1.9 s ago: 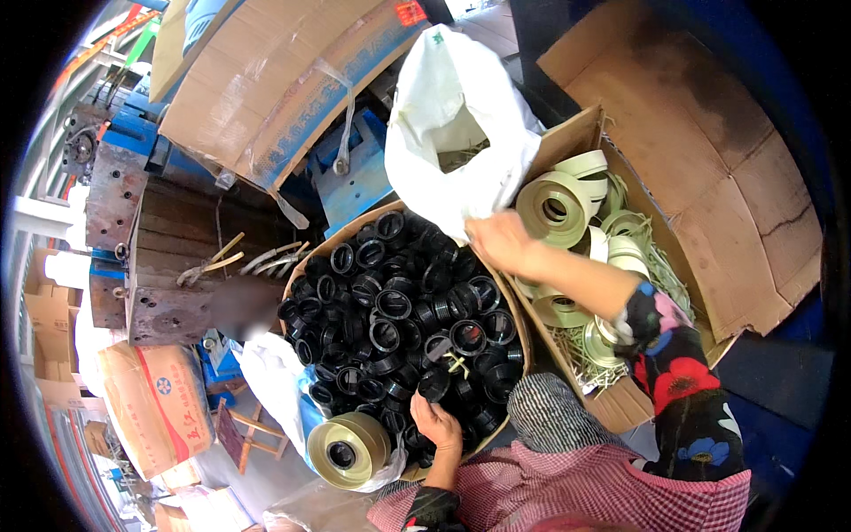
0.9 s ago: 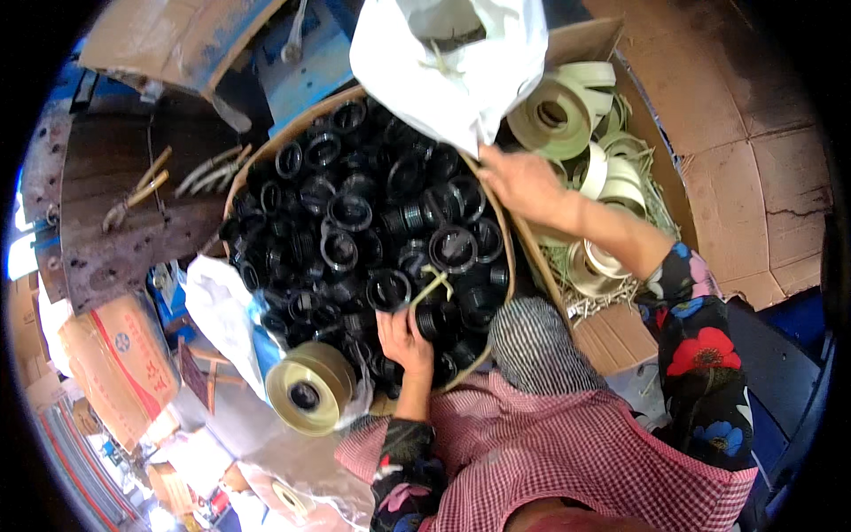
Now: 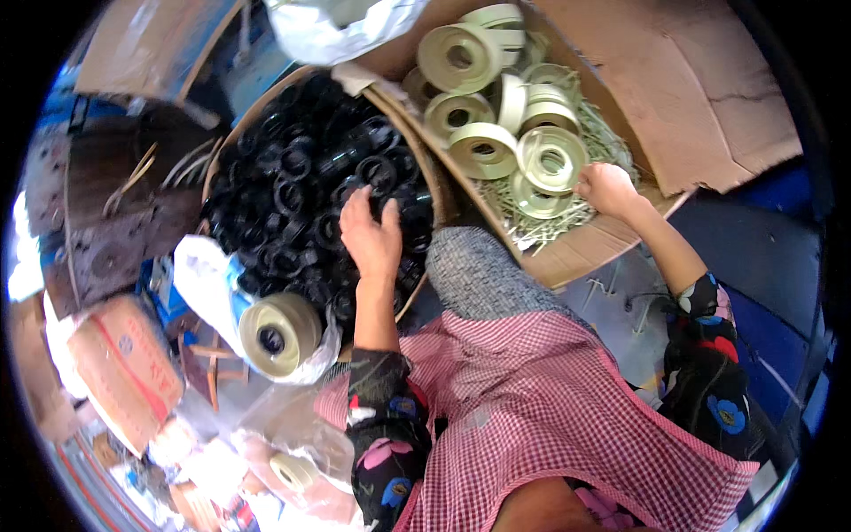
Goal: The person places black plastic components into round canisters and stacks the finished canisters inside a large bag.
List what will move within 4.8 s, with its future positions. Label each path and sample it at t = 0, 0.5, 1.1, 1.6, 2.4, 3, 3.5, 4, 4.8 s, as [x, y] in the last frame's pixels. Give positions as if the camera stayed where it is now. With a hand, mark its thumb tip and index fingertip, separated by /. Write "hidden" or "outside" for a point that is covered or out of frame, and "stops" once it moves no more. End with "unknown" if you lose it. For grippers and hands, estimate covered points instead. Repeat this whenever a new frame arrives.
olive round canister: [551, 158] [558, 158] [576, 173] [427, 357] [396, 410] [322, 383] [264, 333] stops
black plastic threaded ring: hidden hidden [354, 268] [414, 398] [382, 432] [318, 394] [260, 336] stops
left hand: [398, 206]/[375, 190] [377, 214]/[347, 214] [379, 234]/[374, 240] [453, 351]/[433, 338] [410, 386]/[387, 359] [359, 385]/[340, 380] [375, 368]/[363, 361] [392, 362]/[382, 355] [405, 287]/[398, 292]
right hand: [579, 193]/[588, 188] [584, 157]/[580, 142] [599, 155]/[578, 152] [452, 309]/[435, 294] [425, 351]/[433, 348] [322, 310]/[321, 296] [267, 284]/[275, 272] [480, 112]/[482, 114] [558, 183]/[557, 177]

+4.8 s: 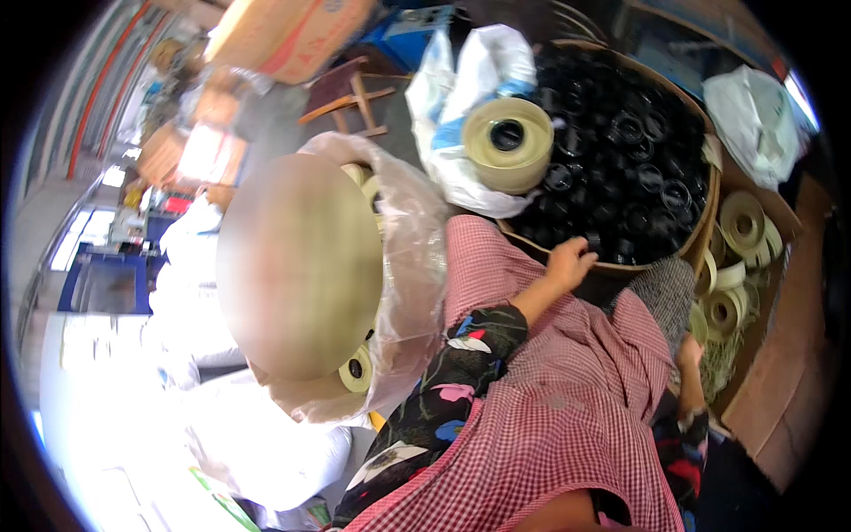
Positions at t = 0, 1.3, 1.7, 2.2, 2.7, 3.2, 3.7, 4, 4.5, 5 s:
olive round canister: [508, 136] [508, 136] [508, 136] [508, 136] [508, 136] [508, 136] [508, 136] [508, 136] [498, 137] [486, 139]
olive round canister: [697, 326] [604, 304] [605, 306] [602, 304] [602, 306] [605, 307] [590, 269] [537, 141] [505, 131] [447, 119]
black plastic threaded ring: [589, 245] [582, 295] [586, 297] [581, 292] [586, 294] [588, 302] [558, 265] [536, 137] [506, 124] [441, 109]
left hand: [595, 256]/[585, 252] [604, 317]/[608, 270] [603, 314]/[605, 276] [598, 299]/[602, 279] [600, 302]/[599, 278] [593, 326]/[602, 281] [575, 287]/[570, 233] [546, 158]/[519, 115] [530, 172]/[526, 128] [458, 173]/[447, 132]
right hand: [684, 342]/[686, 339] [613, 325]/[619, 288] [623, 295]/[613, 286] [612, 313]/[614, 281] [612, 296]/[601, 288] [615, 295]/[608, 283] [619, 266]/[613, 285] [583, 178]/[578, 197] [552, 157]/[534, 170] [581, 140]/[559, 134]

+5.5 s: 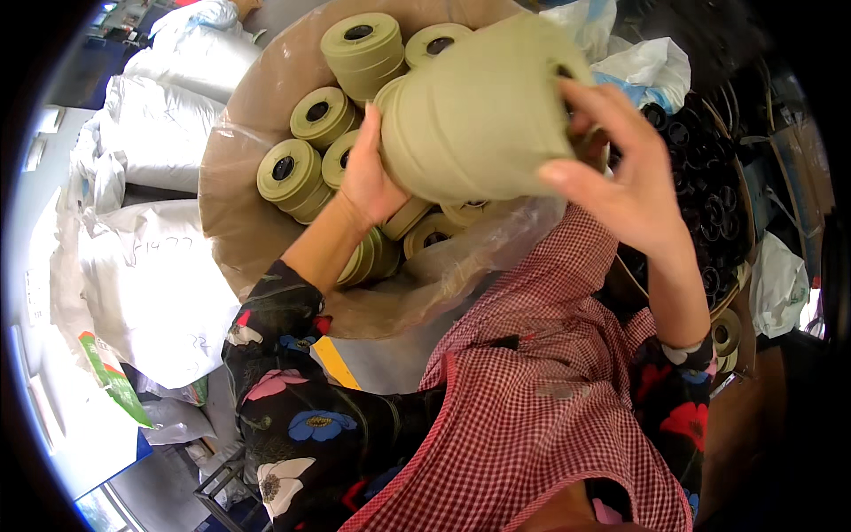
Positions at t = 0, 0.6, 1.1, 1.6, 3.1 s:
stack of olive canisters: [489, 112] [434, 150] [437, 264] [423, 267] [434, 250]
left hand: [377, 102]/[435, 95] [408, 154]/[446, 157] [410, 227]/[420, 242] [409, 226]/[412, 243] [401, 203]/[414, 226]
right hand: [546, 174]/[558, 91] [415, 211]/[400, 151] [409, 331]/[427, 301] [410, 335]/[418, 308] [421, 292]/[438, 280]

